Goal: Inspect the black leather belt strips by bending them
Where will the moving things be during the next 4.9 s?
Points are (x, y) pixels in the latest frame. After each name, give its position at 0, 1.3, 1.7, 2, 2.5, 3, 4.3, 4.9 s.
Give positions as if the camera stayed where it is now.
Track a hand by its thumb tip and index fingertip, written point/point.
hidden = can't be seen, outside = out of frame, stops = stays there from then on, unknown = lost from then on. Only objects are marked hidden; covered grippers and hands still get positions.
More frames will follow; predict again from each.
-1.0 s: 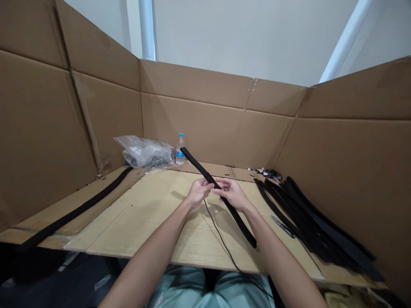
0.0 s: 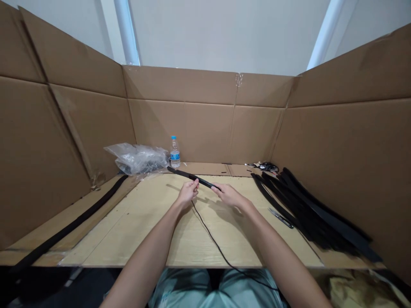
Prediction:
left hand: (200, 179)/(195, 188) (199, 181)/(194, 188) (198, 180)/(194, 188) (198, 179)/(194, 187) (202, 184)/(197, 189) stops
right hand: (210, 190)/(206, 187) (218, 193)/(218, 193) (218, 196)/(219, 195) (218, 193)/(218, 194) (219, 196)/(220, 197) (216, 196)/(220, 196) (217, 195)/(220, 191) (218, 194)/(219, 195)

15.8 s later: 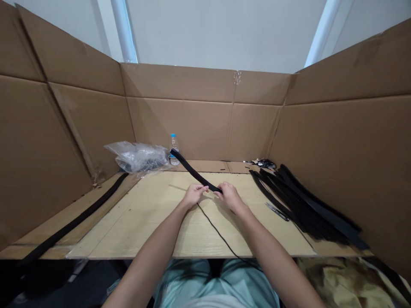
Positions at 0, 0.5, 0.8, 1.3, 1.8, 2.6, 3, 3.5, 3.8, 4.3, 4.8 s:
black belt strip: (204, 182) (203, 182) (203, 181) (206, 181) (208, 181) (210, 182) stops
left hand: (209, 186)/(208, 193) (209, 185)/(208, 191) (209, 185)/(208, 190) (211, 183)/(210, 187) (212, 184)/(208, 189) (216, 187)/(212, 187) (219, 189)/(216, 190) (218, 188)/(212, 191) (216, 185)/(210, 187) (215, 186)/(210, 189) (214, 185)/(207, 189)
right hand: (215, 192)/(216, 190) (214, 191)/(215, 192) (214, 190)/(213, 182) (215, 189)/(213, 189) (213, 189)/(213, 178) (215, 192)/(217, 191) (213, 190)/(209, 189) (214, 182)/(217, 195) (213, 180)/(219, 195) (214, 182)/(217, 194) (213, 189)/(215, 195)

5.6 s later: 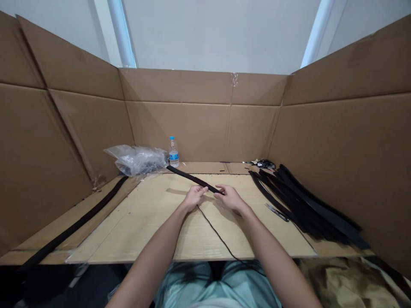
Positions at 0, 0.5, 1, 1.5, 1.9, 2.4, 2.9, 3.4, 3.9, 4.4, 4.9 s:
left hand: (210, 187)/(207, 191) (210, 187)/(209, 192) (212, 190)/(207, 194) (211, 186)/(211, 189) (211, 185)/(210, 189) (216, 189)/(213, 192) (218, 190)/(210, 196) (215, 188)/(212, 194) (212, 185)/(210, 192) (206, 182)/(203, 191) (206, 184)/(200, 193)
right hand: (214, 194)/(213, 187) (215, 191)/(217, 193) (215, 195)/(215, 188) (214, 190)/(215, 191) (212, 190)/(214, 188) (206, 182)/(205, 183) (206, 181)/(207, 184) (207, 184)/(211, 192) (210, 184)/(211, 192) (211, 189)/(214, 196) (212, 203)/(215, 195)

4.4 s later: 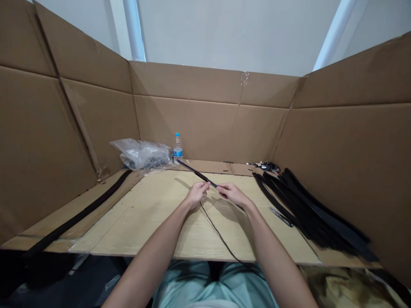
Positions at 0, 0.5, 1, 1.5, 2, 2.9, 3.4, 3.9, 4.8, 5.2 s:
black belt strip: (213, 184) (211, 185) (205, 183) (206, 184) (206, 187) (209, 186) (208, 184) (205, 184) (206, 182) (203, 181)
left hand: (211, 181)/(207, 190) (210, 183)/(203, 192) (205, 187)/(205, 191) (204, 186)/(205, 192) (203, 189)/(205, 194) (209, 184)/(203, 190) (206, 181)/(202, 188) (204, 179)/(203, 187) (208, 181)/(204, 189) (208, 182)/(204, 188)
right hand: (215, 188)/(218, 195) (216, 203)/(219, 194) (216, 195)/(214, 193) (215, 194)/(219, 194) (213, 197)/(217, 197) (213, 198)/(219, 197) (215, 195)/(221, 195) (214, 192)/(221, 199) (215, 197)/(221, 194) (214, 192)/(214, 193)

